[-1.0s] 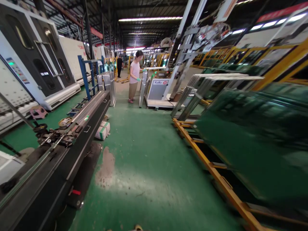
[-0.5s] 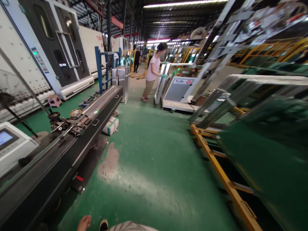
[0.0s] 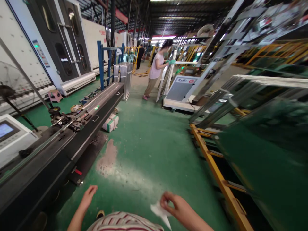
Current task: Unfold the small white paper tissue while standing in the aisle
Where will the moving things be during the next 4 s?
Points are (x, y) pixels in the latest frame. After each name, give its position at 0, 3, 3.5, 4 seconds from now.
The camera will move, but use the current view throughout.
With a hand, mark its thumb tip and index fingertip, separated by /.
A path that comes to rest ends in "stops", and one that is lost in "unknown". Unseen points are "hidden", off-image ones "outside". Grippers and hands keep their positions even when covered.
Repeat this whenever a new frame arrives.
small white paper tissue: (161, 212) (102, 200) (103, 199) (118, 211)
left hand: (97, 186)/(98, 187) (104, 199)/(107, 198) (104, 198)/(106, 195) unknown

